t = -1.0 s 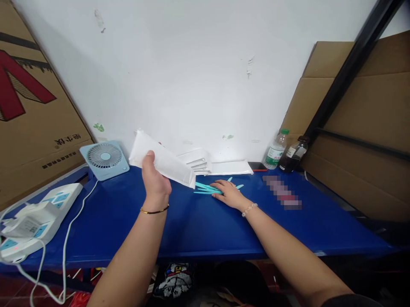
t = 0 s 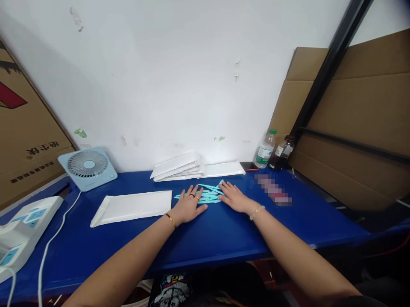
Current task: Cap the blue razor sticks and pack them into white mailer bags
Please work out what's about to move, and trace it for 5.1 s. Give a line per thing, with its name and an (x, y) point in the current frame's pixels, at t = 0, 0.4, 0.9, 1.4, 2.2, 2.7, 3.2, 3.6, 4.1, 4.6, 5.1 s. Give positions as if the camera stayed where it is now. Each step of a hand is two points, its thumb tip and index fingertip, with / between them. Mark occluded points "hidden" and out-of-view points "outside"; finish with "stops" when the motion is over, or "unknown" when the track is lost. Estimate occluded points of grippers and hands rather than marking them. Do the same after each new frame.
bunch of blue razor sticks: (206, 194) (209, 210) (202, 212) stops
left hand: (210, 206)/(204, 189) (205, 200)/(204, 187) (202, 197)/(199, 191) (196, 186)/(194, 191) (200, 193)/(199, 196) (204, 199)/(203, 199) (204, 197)/(201, 199) (195, 191)/(195, 192) (203, 202)/(202, 198) (196, 192)/(195, 193) (196, 207)/(194, 208)
right hand: (218, 196)/(218, 185) (224, 187)/(216, 180) (223, 189)/(223, 189) (217, 189)/(217, 191) (215, 194)/(216, 195) (229, 207)/(228, 203) (218, 192)/(220, 191) (223, 188)/(224, 189) (217, 203)/(217, 200) (221, 192)/(222, 192) (217, 191)/(218, 193)

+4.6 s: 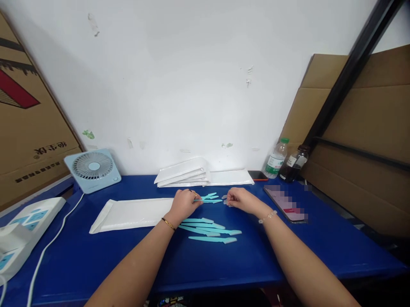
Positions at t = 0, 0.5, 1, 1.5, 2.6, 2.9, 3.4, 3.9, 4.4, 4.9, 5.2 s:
blue razor stick: hidden hidden hidden (202, 229) (202, 229) (202, 229) (202, 229) (205, 227) (206, 208) hidden hidden
blue razor stick: (221, 231) (221, 231) (221, 231) (221, 231) (216, 220) (210, 211) hidden hidden hidden hidden hidden
left hand: (202, 202)/(201, 203) (201, 219)/(199, 219) (207, 210)/(204, 212) (209, 225)/(206, 220) (204, 231)/(202, 215) (207, 208)/(201, 215) (199, 203)/(197, 201) (203, 230)/(201, 225) (207, 208)/(202, 208) (201, 205)/(197, 202) (214, 249)/(210, 235)
right hand: (228, 203)/(229, 203) (225, 202)/(225, 204) (220, 208)/(221, 210) (219, 228)/(220, 222) (237, 226)/(235, 224) (222, 211)/(224, 211) (226, 203)/(228, 200) (213, 229)/(215, 224) (219, 211)/(224, 212) (230, 202)/(232, 201) (228, 204)/(230, 206)

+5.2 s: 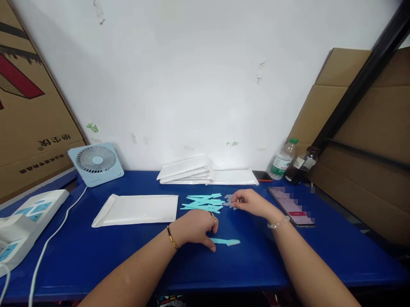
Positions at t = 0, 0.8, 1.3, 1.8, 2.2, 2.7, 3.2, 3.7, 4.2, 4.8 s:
bunch of blue razor sticks: (204, 203) (204, 203) (209, 207) (208, 218) stops
blue razor stick: (217, 241) (214, 220) (213, 225) stops
clear plastic razor cap: hidden (239, 207) (244, 217) stops
left hand: (216, 249)/(213, 235) (211, 219)/(210, 222) (206, 200)/(206, 199) (206, 208)/(207, 208) (205, 202)/(204, 203) (209, 203)/(208, 205) (207, 206)/(207, 202) (203, 198)/(203, 200) (205, 198)/(205, 200) (209, 210)/(204, 207)
right hand: (232, 204)/(234, 206) (239, 208)/(241, 210) (229, 198)/(227, 197) (231, 196)/(230, 198) (229, 197)/(227, 197) (226, 199)/(222, 200) (236, 200)/(239, 200) (234, 195)/(233, 197) (230, 197)/(228, 198) (235, 201)/(234, 201)

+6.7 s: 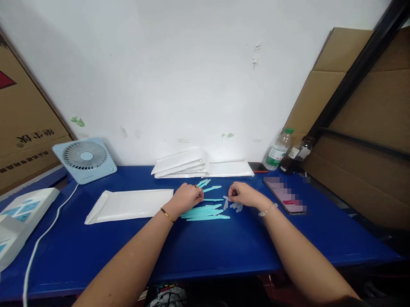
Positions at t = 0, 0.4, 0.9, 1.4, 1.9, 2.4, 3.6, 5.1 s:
left hand: (203, 198)/(201, 201) (201, 195)/(199, 200) (206, 206)/(203, 202) (204, 202)/(202, 206) (203, 198)/(202, 201) (203, 198)/(202, 201) (202, 201)/(200, 203) unknown
right hand: (231, 200)/(232, 200) (227, 197)/(227, 199) (237, 191)/(236, 191) (237, 198)/(236, 197) (222, 196)/(221, 197) (222, 197)/(221, 198) (221, 201)/(219, 199) (235, 201)/(234, 199)

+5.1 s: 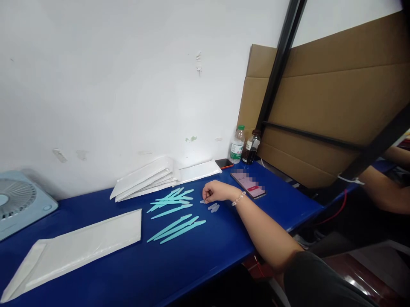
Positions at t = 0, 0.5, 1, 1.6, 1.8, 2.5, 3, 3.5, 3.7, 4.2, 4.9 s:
blue razor stick: (183, 231) (183, 231) (183, 231) (183, 231) (183, 231) (183, 231) (183, 231) (183, 231) (186, 232) (179, 219) (183, 217)
clear plastic razor cap: (215, 208) (215, 208) (215, 208) (215, 208) (215, 208) (215, 208) (215, 208) (215, 208) (212, 210) (202, 211) (195, 211)
right hand: (206, 203)/(205, 202) (203, 208)/(202, 206) (200, 214)/(202, 212) (194, 211)/(195, 211) (192, 204)/(192, 206) (201, 207)/(200, 205) (197, 206)/(195, 207) (202, 205)/(200, 203) (215, 214)/(213, 211) (202, 215)/(202, 212) (193, 213)/(192, 213)

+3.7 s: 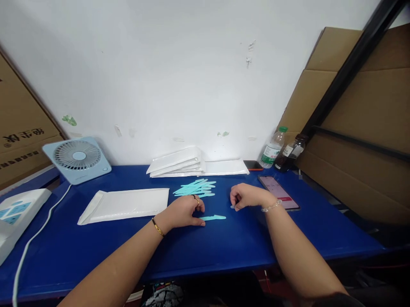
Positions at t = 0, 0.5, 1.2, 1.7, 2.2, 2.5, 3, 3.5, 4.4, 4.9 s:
white bubble mailer bag: (126, 205) (126, 205) (126, 205) (126, 205) (126, 205) (126, 205) (126, 205) (125, 211) (191, 199) (202, 192)
bunch of blue razor sticks: (195, 188) (195, 188) (195, 188) (204, 189) (209, 190) (217, 186) (234, 183) (237, 181) (249, 177) (242, 170)
blue razor stick: (206, 218) (201, 205) (205, 205) hidden hidden hidden hidden hidden hidden hidden
clear plastic razor cap: (234, 207) (223, 205) (216, 203) hidden hidden hidden hidden hidden hidden hidden
left hand: (205, 221)/(203, 213) (200, 209)/(200, 207) (200, 207)/(201, 209) (202, 201)/(199, 187) (202, 196)/(204, 191) (216, 195)/(214, 184) (229, 197)/(209, 160) (153, 202)/(151, 196) (210, 213)/(215, 182) (214, 199)/(216, 170)
right hand: (238, 211)/(236, 208) (225, 207)/(225, 205) (216, 204)/(215, 203) (221, 202)/(215, 184) (220, 177)/(217, 169) (225, 173)/(218, 165) (228, 170)/(222, 172) (225, 173)/(227, 175) (244, 162)/(246, 164) (235, 158)/(234, 161)

